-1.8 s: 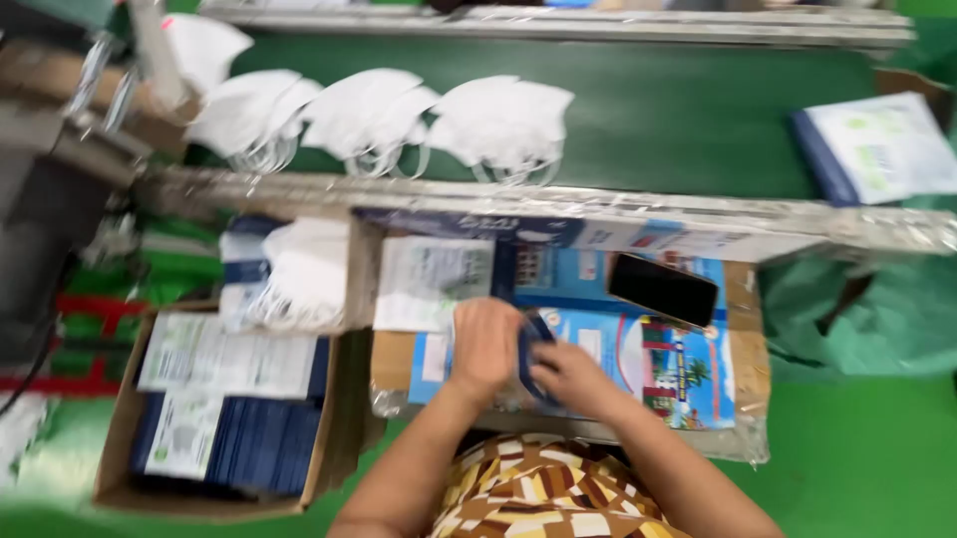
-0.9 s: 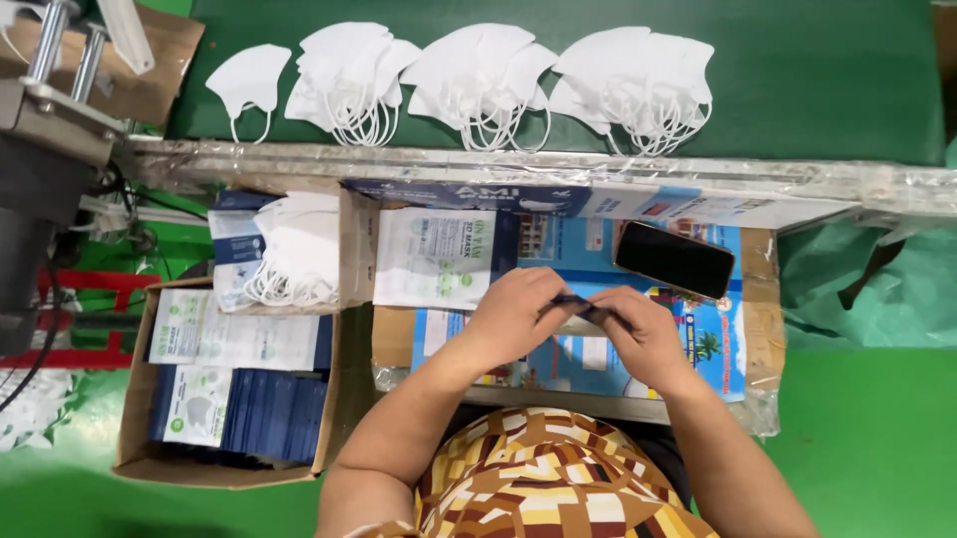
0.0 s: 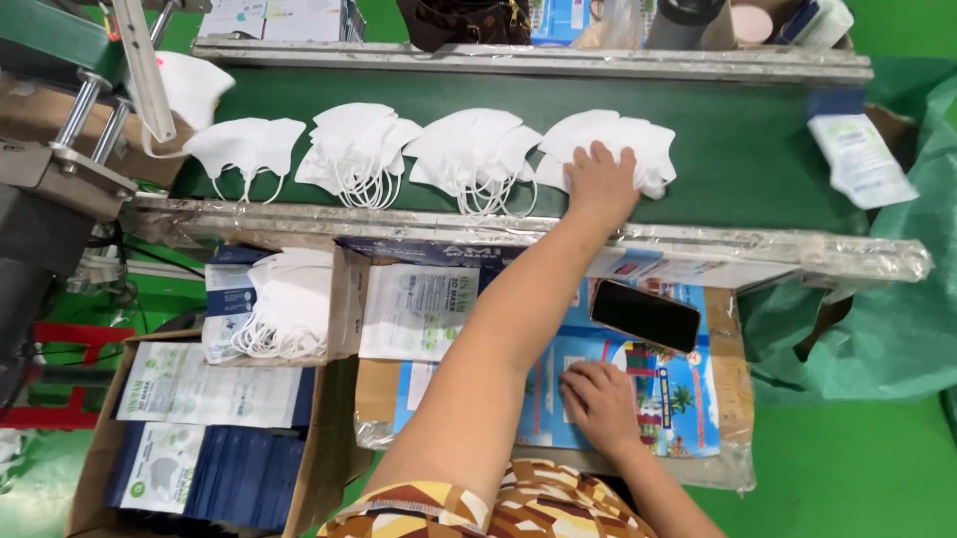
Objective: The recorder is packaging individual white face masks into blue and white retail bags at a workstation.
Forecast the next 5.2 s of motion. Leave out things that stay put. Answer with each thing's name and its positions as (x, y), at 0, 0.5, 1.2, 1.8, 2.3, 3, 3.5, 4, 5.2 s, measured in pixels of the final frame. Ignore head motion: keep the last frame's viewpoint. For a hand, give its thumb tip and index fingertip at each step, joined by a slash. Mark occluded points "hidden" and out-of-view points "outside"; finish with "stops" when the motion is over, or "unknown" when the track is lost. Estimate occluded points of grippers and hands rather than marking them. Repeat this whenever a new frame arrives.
stack of white face masks: (606, 149) (573, 325) (544, 360) (538, 362) (708, 447) (529, 357) (540, 364) hidden hidden
blue and white retail bag: (425, 312) (425, 312) (425, 312) (425, 312) (427, 307) (485, 312) (507, 392) (505, 384) (771, 174)
stack of white face masks: (473, 154) (473, 154) (473, 154) (473, 154) (473, 154) (473, 154) (473, 154) (473, 154) (621, 133)
left hand: (637, 201)/(619, 153) (543, 341)/(554, 317) (522, 371)/(537, 327) (517, 365)/(543, 325) (489, 335)/(480, 304) (518, 367)/(512, 348) (522, 343)/(511, 310) (499, 321)/(493, 331) (587, 174)/(599, 146)
right hand: (569, 386)/(568, 374) (599, 352)/(598, 314) (546, 379)/(559, 347) (536, 378)/(545, 334) (600, 369)/(588, 360) (535, 368)/(540, 353) (529, 395)/(527, 372) (530, 399)/(528, 381) (599, 362)/(588, 344)

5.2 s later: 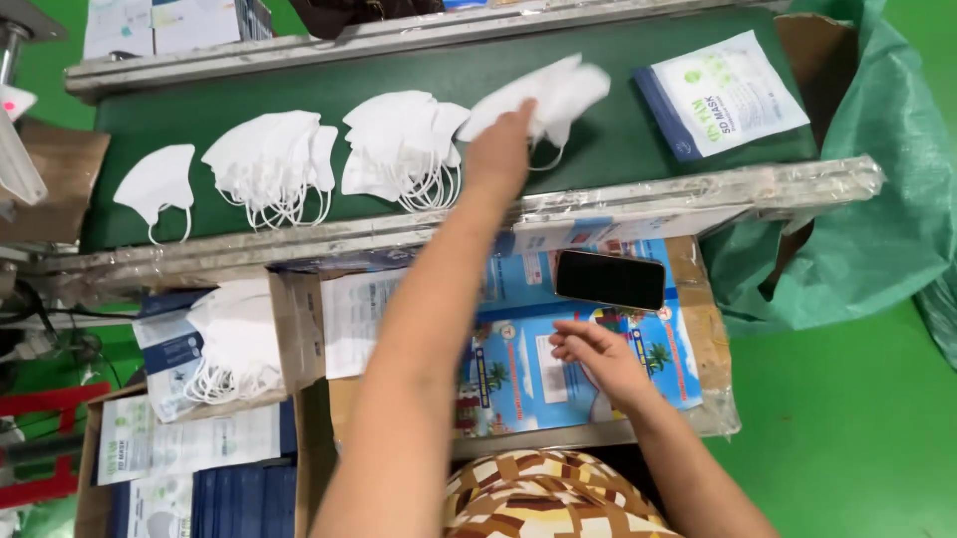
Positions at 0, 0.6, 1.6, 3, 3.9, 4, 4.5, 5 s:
stack of white face masks: (541, 102) (491, 357) (504, 365) (521, 333) hidden hidden hidden hidden
blue and white retail bag: (366, 320) (366, 320) (366, 320) (411, 339) (395, 413) (393, 437) (414, 375) (509, 229)
left hand: (519, 151)/(525, 117) (485, 386)/(463, 309) (480, 380)/(497, 342) (475, 350)/(468, 352) (455, 331)/(452, 332) (481, 364)/(480, 356) (426, 316)/(425, 303) (412, 183)/(402, 155)
right hand: (571, 343)/(558, 327) (510, 378)/(527, 314) (521, 376)/(513, 350) (509, 337)/(516, 327) (505, 384)/(500, 358) (501, 375)/(498, 337) (553, 355)/(543, 350) (580, 338)/(567, 325)

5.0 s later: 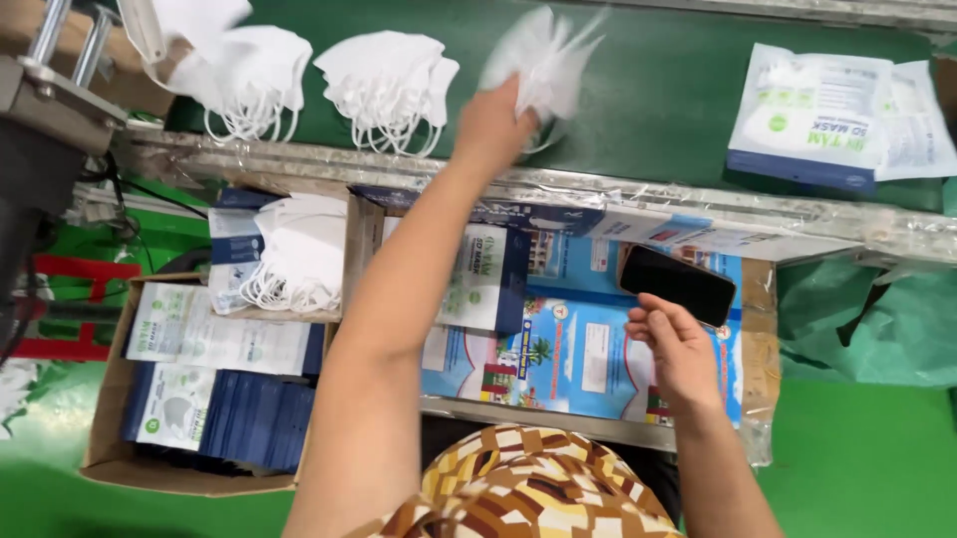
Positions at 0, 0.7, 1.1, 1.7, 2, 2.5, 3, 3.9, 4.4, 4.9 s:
stack of white face masks: (541, 67) (589, 307) (592, 313) (611, 290) (577, 322) (560, 306) (587, 291) hidden hidden hidden
blue and white retail bag: (476, 275) (476, 275) (476, 275) (473, 262) (458, 255) (527, 279) (510, 298) (547, 346) (619, 224) (833, 90)
stack of white face masks: (387, 84) (387, 84) (387, 84) (387, 84) (387, 84) (387, 84) (387, 84) (387, 84) (387, 84) (534, 83)
left hand: (526, 111)/(523, 78) (563, 340)/(590, 263) (566, 327)/(597, 264) (518, 287)/(518, 262) (503, 263)/(496, 266) (550, 312)/(556, 300) (560, 310)/(555, 298) (563, 316)/(558, 306) (512, 205)/(498, 179) (514, 113)/(515, 83)
right hand: (654, 313)/(641, 297) (580, 329)/(635, 275) (569, 336)/(591, 292) (622, 312)/(627, 286) (588, 336)/(588, 318) (563, 315)/(562, 298) (575, 324)/(565, 316) (576, 321)/(569, 304) (668, 283)/(660, 273) (637, 316)/(632, 280)

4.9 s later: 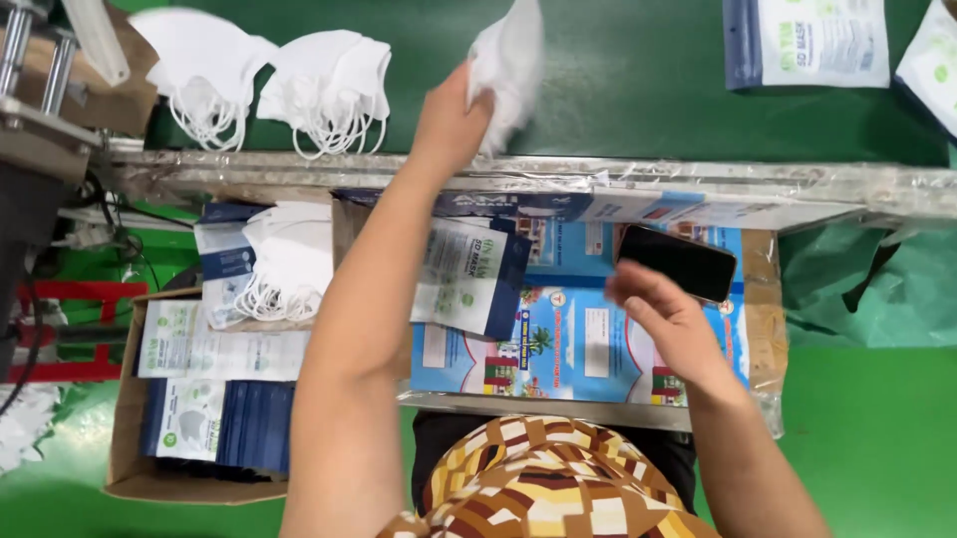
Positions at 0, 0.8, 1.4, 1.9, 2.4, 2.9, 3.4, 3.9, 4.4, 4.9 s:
stack of white face masks: (505, 72) (581, 300) (577, 286) (589, 287) (570, 298) hidden hidden hidden hidden hidden
blue and white retail bag: (467, 278) (467, 278) (465, 259) (509, 279) (533, 335) (538, 353) (535, 335) (698, 159) (839, 69) (839, 69)
stack of white face masks: (325, 87) (325, 87) (325, 87) (325, 87) (325, 87) (325, 87) (325, 87) (459, 92) (591, 202) (596, 313)
left hand: (491, 104)/(490, 72) (568, 324)/(583, 269) (506, 274)/(504, 266) (544, 313)/(538, 313) (527, 282)/(522, 285) (554, 310)/(551, 305) (541, 299)/(535, 295) (532, 163)/(486, 94) (550, 217)/(556, 197) (549, 327)/(566, 258)
right hand: (630, 304)/(623, 268) (568, 314)/(569, 285) (599, 310)/(591, 271) (572, 290)/(585, 281) (569, 323)/(561, 301) (564, 320)/(561, 294) (576, 321)/(567, 292) (698, 245)/(678, 236) (652, 271)/(682, 221) (586, 320)/(598, 282)

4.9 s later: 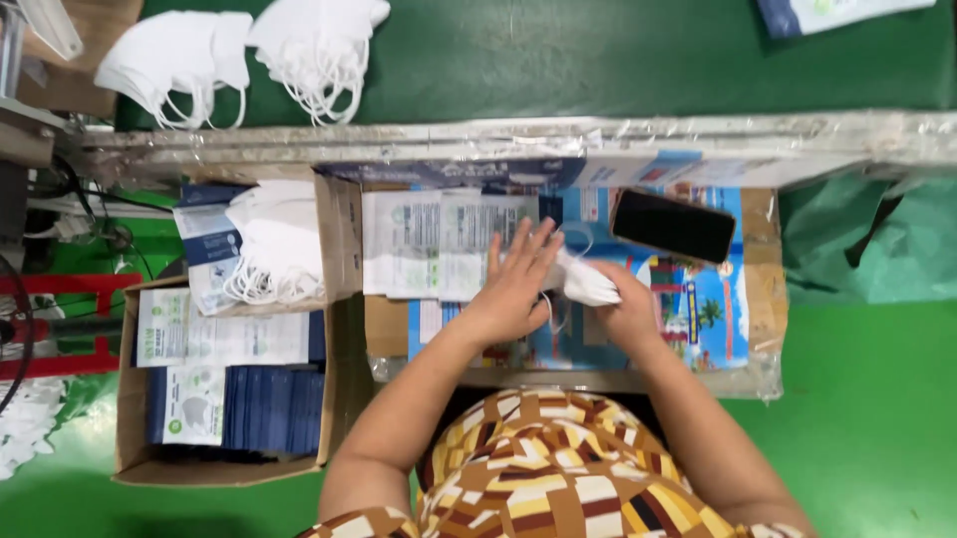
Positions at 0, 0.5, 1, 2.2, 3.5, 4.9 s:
stack of white face masks: (583, 281) (602, 276) (600, 272) hidden hidden hidden
blue and white retail bag: (471, 244) (471, 244) (491, 237) (529, 332) (537, 311) (788, 13)
stack of white face masks: (317, 48) (317, 48) (317, 48) (317, 48) (317, 48) (548, 285)
left hand: (544, 306)/(557, 235) (546, 272)/(545, 231) (540, 249)/(530, 245) (579, 285)/(570, 279) (558, 287)/(549, 274) (541, 314)/(554, 235)
right hand: (582, 297)/(592, 258) (624, 292)/(622, 273) (623, 295)/(616, 273) (583, 334)/(573, 327) (576, 294)/(578, 291) (562, 307)/(573, 256)

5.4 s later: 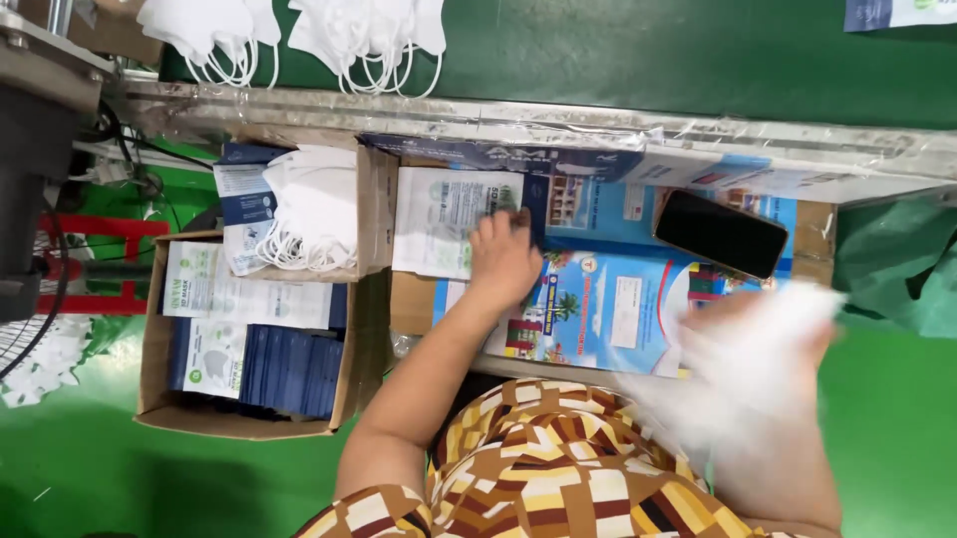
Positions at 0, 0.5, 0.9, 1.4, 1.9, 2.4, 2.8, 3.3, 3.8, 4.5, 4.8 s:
stack of white face masks: (748, 359) (609, 260) (621, 239) (606, 246) (570, 285) (622, 264) (593, 287) hidden hidden hidden hidden
blue and white retail bag: (468, 223) (474, 222) (525, 225) (565, 245) (571, 227) (537, 250) (560, 312) (537, 340) (529, 317) (620, 255) hidden
blue and white retail bag: hidden hidden hidden hidden hidden (569, 228) (569, 228) (569, 228) (569, 228) (541, 205) (458, 260)
left hand: (536, 246)/(530, 213) (527, 235)/(523, 215) (538, 231)/(533, 229) (559, 251)/(551, 239) (578, 259)/(565, 252) (592, 292)/(580, 287) (572, 274)/(565, 269) (573, 287)/(566, 277) (550, 271)/(544, 265) (517, 223)/(489, 166) (419, 226)/(384, 189)
right hand: (680, 301)/(666, 288) (620, 286)/(615, 250) (618, 246)/(618, 252) (575, 260)/(571, 260) (577, 295)/(594, 268) (603, 280)/(605, 273) (586, 315)/(577, 295) (590, 305)/(592, 276) (585, 290)/(589, 291) (694, 260)/(690, 255) (724, 206)/(703, 206)

